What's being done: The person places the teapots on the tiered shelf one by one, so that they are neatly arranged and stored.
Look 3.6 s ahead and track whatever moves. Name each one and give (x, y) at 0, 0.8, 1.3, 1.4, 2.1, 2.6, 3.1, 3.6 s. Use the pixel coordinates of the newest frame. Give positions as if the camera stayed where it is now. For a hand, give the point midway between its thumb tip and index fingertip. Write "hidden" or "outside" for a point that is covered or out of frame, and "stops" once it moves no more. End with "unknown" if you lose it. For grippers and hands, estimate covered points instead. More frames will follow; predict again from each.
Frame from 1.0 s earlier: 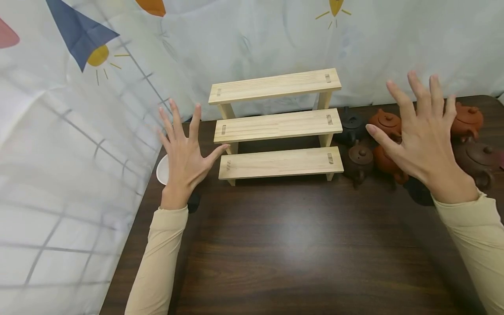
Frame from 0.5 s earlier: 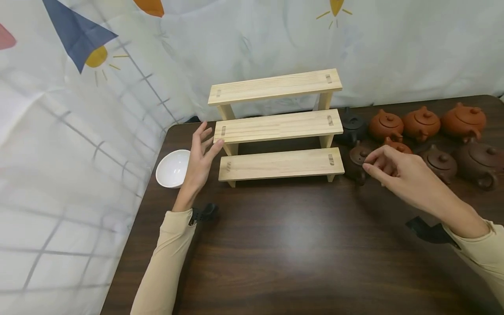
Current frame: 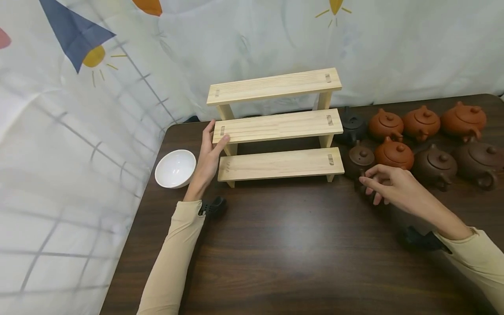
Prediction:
small dark brown clay teapot: (360, 161) (360, 160) (360, 161) (359, 161) (363, 156) (360, 127) (286, 102) (240, 84)
right hand: (357, 179) (349, 181) (350, 180) (350, 181) (356, 180) (358, 156) (288, 126) (238, 101)

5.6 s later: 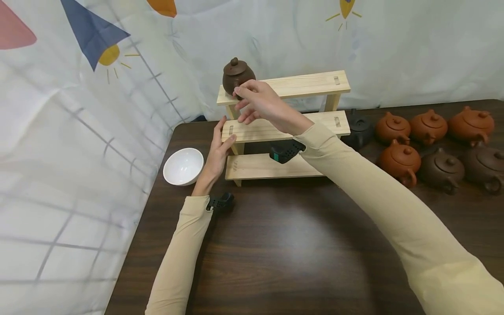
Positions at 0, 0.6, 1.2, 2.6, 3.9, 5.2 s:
round orange-red clay teapot: (400, 160) (400, 160) (400, 160) (400, 158) (356, 108) (283, 72)
right hand: (227, 88) (284, 140) (389, 172) (399, 181) (370, 135) (282, 80)

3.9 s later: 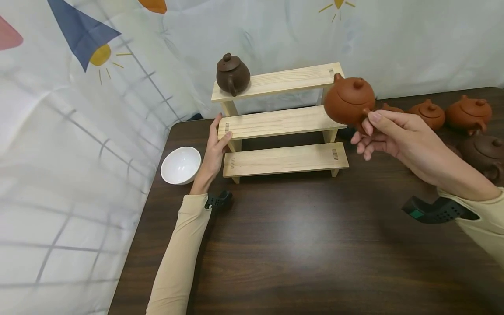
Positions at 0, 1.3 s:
round orange-red clay teapot: (350, 101) (275, 66)
right hand: (366, 128) (276, 75)

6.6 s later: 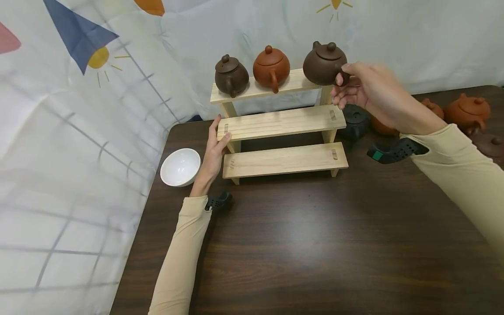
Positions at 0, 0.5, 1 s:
round dark brown clay teapot: (324, 65) (317, 64) (314, 63)
right hand: (334, 75) (319, 69) (311, 71)

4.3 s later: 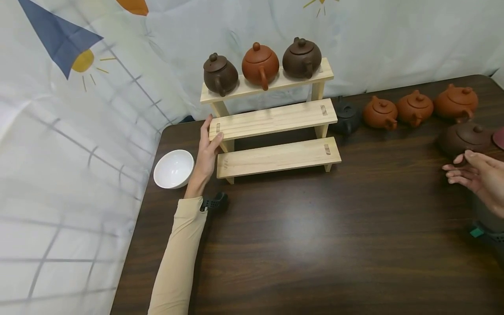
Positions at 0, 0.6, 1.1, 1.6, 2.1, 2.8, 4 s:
squat brown clay teapot: (466, 139) (433, 121) (306, 122) (248, 125) (237, 120) (230, 121) (230, 122)
right hand: (458, 157) (427, 151) (318, 148) (254, 143) (238, 136) (218, 144) (362, 112)

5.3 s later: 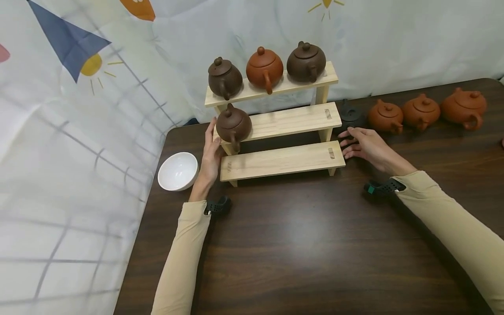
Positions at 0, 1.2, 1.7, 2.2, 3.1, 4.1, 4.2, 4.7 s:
black clay teapot: (350, 118) (374, 91) (331, 117) (292, 124) (278, 116) stops
right hand: (338, 131) (383, 111) (349, 136) (303, 137) (268, 139) (369, 116) (387, 114) (401, 126)

